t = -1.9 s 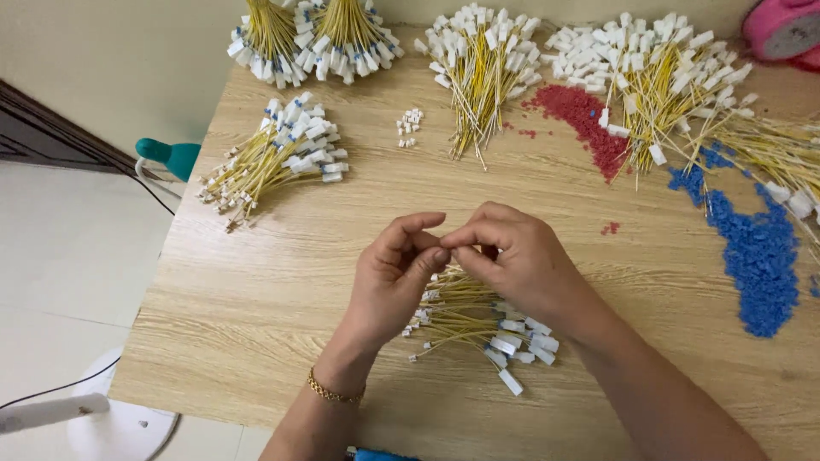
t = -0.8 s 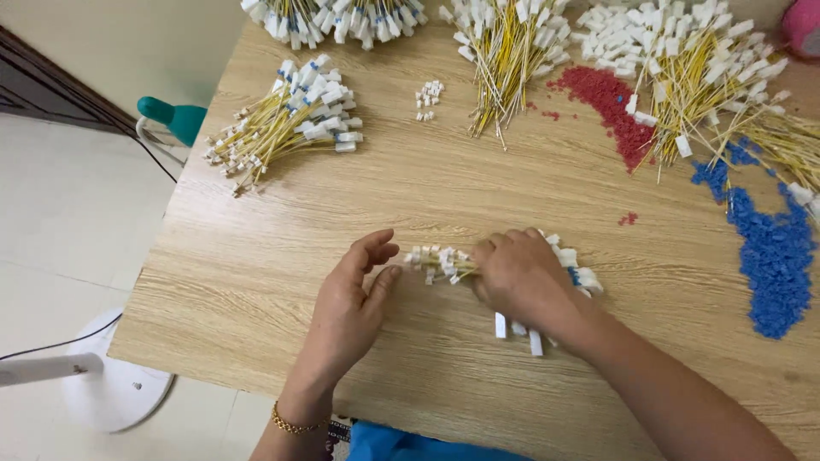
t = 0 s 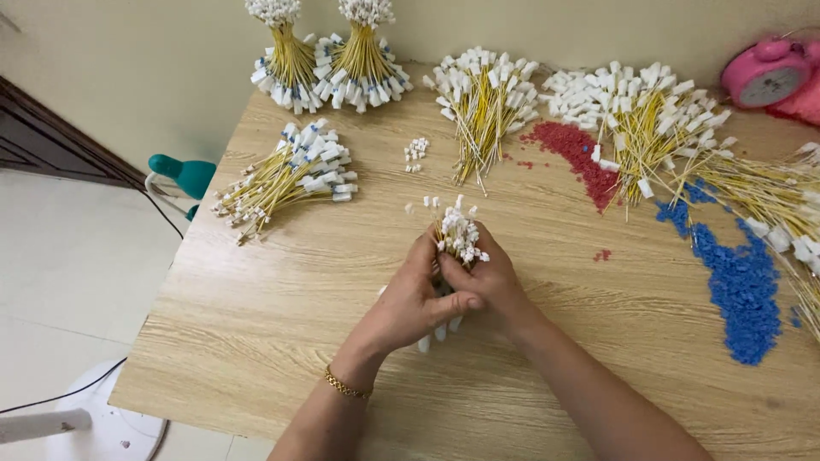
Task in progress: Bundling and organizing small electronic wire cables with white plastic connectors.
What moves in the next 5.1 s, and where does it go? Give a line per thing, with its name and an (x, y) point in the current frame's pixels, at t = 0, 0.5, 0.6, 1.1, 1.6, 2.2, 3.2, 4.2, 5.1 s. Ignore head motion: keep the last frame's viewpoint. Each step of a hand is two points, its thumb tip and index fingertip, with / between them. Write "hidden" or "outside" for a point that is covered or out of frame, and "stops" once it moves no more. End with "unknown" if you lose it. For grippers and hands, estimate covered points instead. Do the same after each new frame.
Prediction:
bundle of yellow wires with white connectors: (451, 262) (451, 271) (448, 273) (445, 295) (426, 262) (413, 249) (395, 250) (332, 236) (336, 241)
left hand: (480, 306)/(452, 222) (477, 276)/(473, 229) (471, 270)/(473, 235) (471, 256)/(476, 257) (458, 228)/(453, 188) (421, 203)/(411, 152) (407, 226)/(419, 233) (359, 201)/(362, 179) (351, 227)/(363, 223)
right hand: (443, 260)/(445, 228) (444, 272)/(462, 199) (446, 285)/(452, 194) (403, 226)/(381, 197) (463, 156)/(423, 138) (405, 277)/(411, 191) (434, 228)/(447, 176) (331, 182)/(365, 109) (368, 245)/(391, 206)

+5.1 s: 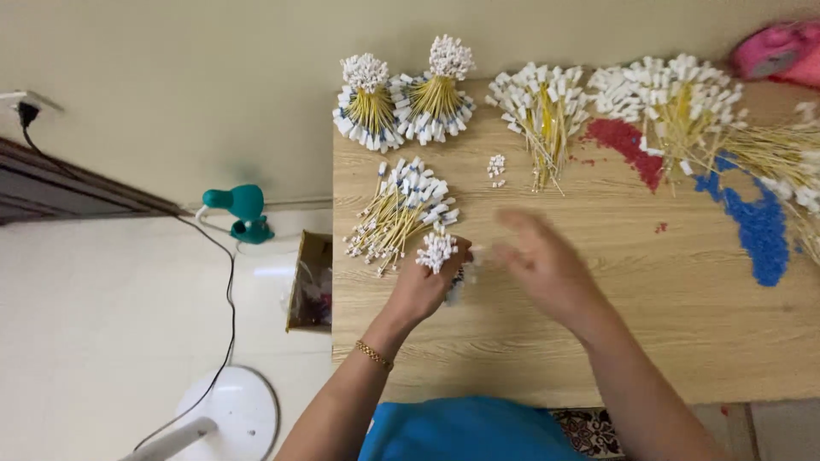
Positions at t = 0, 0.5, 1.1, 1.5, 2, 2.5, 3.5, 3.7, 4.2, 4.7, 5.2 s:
bundle of yellow wires with white connectors: (445, 262) (416, 308) (360, 299) (392, 249) (501, 208) (462, 200) (423, 208) (423, 219) (406, 234) (407, 232) (422, 249)
loose bunch of yellow wires with white connectors: (398, 211) (398, 211) (396, 201) (439, 166) stops
left hand: (459, 251)/(464, 245) (444, 310)/(442, 298) (359, 268)/(372, 272) (406, 215)/(416, 221) (549, 192)/(544, 204) (509, 171)/(500, 191) (392, 158)/(415, 164) (361, 168)/(378, 174) (351, 187)/(368, 193) (347, 188)/(363, 194) (404, 201)/(417, 198)
right hand: (489, 267)/(492, 232) (416, 325)/(399, 279) (431, 229)/(418, 227) (510, 184)/(509, 177) (543, 223)/(532, 206) (540, 229)/(532, 211) (540, 171)/(525, 152) (506, 201)/(472, 214) (586, 170)/(566, 175) (475, 255)/(475, 223) (536, 221)/(518, 216)

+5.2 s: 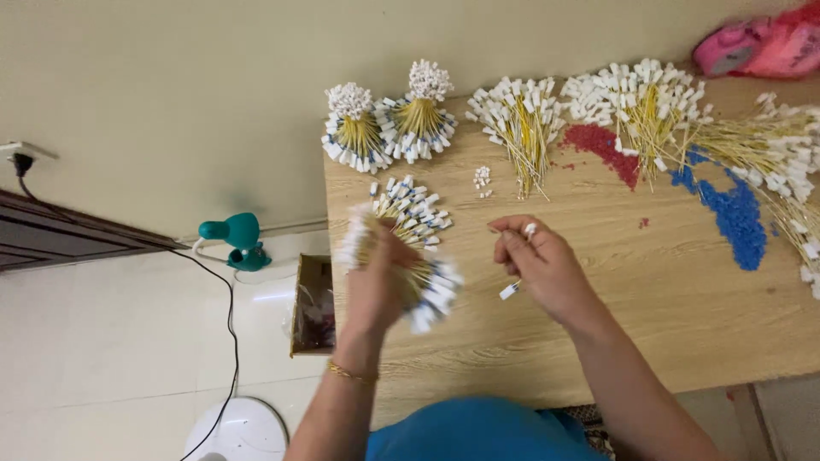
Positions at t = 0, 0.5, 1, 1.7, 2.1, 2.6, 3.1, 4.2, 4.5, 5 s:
bundle of yellow wires with white connectors: (404, 271) (431, 274) (444, 326) (367, 352) (397, 337) (410, 342) (406, 351) (421, 348) (429, 338) (451, 211)
loose bunch of yellow wires with white connectors: (404, 215) (404, 215) (404, 215) (388, 230) (471, 258) (497, 257) (495, 263) (521, 269) stops
left hand: (384, 227)/(396, 223) (435, 241)/(451, 235) (445, 293)/(452, 292) (356, 313)/(361, 316) (395, 298)/(399, 302) (405, 302)/(411, 303) (401, 311)/(405, 309) (419, 308)/(423, 308) (434, 298)/(436, 300) (492, 211)/(489, 207)
right hand: (507, 237)/(491, 233) (507, 212)/(495, 196) (449, 265)/(461, 208) (393, 277)/(367, 241) (448, 277)/(452, 250) (480, 280)/(502, 257) (492, 263)/(502, 248) (591, 216)/(597, 215) (581, 211)/(580, 213) (525, 234)/(519, 217)

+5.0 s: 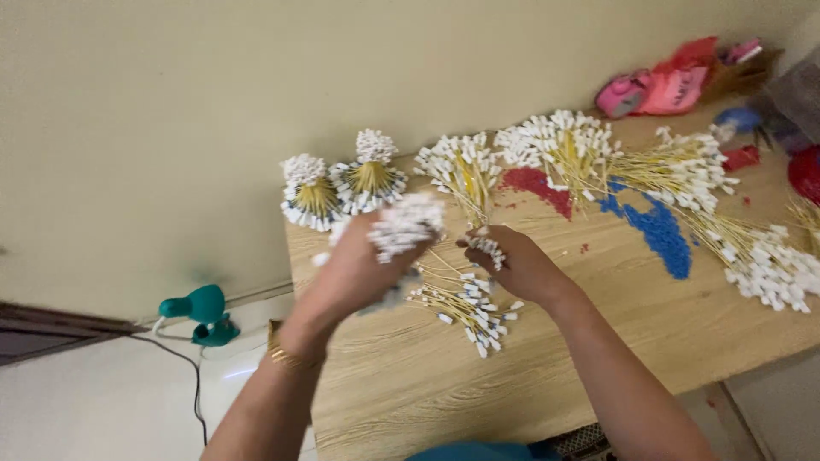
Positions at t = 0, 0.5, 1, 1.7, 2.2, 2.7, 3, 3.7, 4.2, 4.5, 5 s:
bundle of yellow wires with white connectors: (395, 246) (422, 277) (404, 297) (436, 345) (348, 373) (375, 386) (378, 385) (384, 386) (393, 386) (372, 344) (420, 288)
loose bunch of yellow wires with white connectors: (464, 305) (464, 305) (464, 305) (464, 305) (464, 305) (464, 305) (447, 288) (505, 239) (519, 237) (509, 243) (486, 291)
left hand: (432, 242)/(430, 238) (457, 279)/(450, 268) (437, 287)/(434, 281) (436, 306)/(442, 295) (331, 335)/(341, 327) (364, 343)/(373, 340) (371, 348)/(377, 342) (381, 349)/(387, 344) (394, 349)/(400, 344) (383, 311)/(388, 305) (447, 277)/(448, 267)
right hand: (471, 257)/(464, 241) (451, 279)/(445, 273) (434, 253)/(414, 245) (408, 297)/(389, 264) (546, 265)/(551, 261) (505, 258)/(514, 261) (441, 309)/(451, 262) (503, 238)/(501, 225) (499, 235)/(498, 232) (489, 222)/(484, 240) (462, 291)/(449, 266)

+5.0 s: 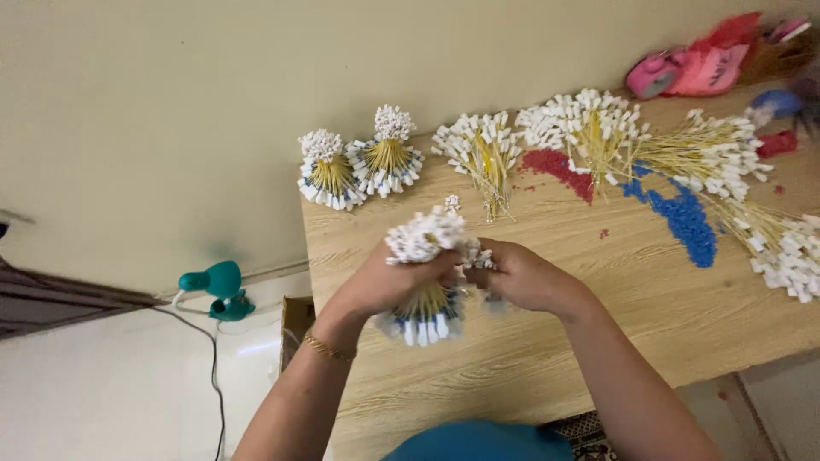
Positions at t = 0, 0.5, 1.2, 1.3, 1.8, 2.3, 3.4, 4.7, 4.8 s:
bundle of yellow wires with white connectors: (423, 275) (403, 284) (435, 284) (431, 280) (428, 314) (439, 360) (435, 372) (313, 332) (319, 340)
loose bunch of yellow wires with white connectors: (478, 262) (467, 253) (471, 234) (460, 237) hidden hidden hidden hidden hidden
left hand: (449, 264)/(451, 255) (434, 263)/(431, 267) (468, 285)/(459, 260) (461, 285)/(452, 254) (422, 275)/(437, 273) (423, 310)/(450, 315) (440, 326)/(451, 325) (293, 299)/(297, 295) (303, 309)/(305, 307)
right hand: (465, 280)/(453, 256) (458, 259)/(459, 256) (456, 239)/(443, 213) (453, 243)/(438, 219) (478, 195)/(457, 180) (428, 281)/(403, 250) (422, 319)/(405, 303) (477, 270)/(476, 271) (441, 278)/(444, 277)

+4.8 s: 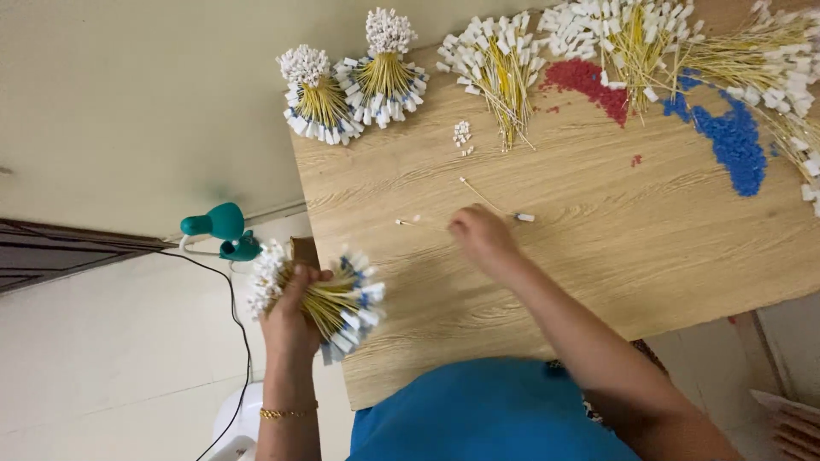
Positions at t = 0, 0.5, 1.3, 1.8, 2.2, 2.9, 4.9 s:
bundle of yellow wires with white connectors: (320, 301) (352, 306) (414, 263) (434, 298) (448, 330) (437, 269) hidden
left hand: (300, 269)/(302, 267) (343, 275)/(345, 271) (430, 242)/(433, 226) (434, 256)/(444, 257) (454, 292)/(466, 284) (435, 221)/(449, 229) unknown
right hand: (450, 228)/(454, 227) (472, 207)/(486, 210) (447, 251)/(448, 241) (484, 208)/(480, 182) (469, 243)/(428, 210) (421, 301)/(444, 208) (634, 15)/(635, 16)

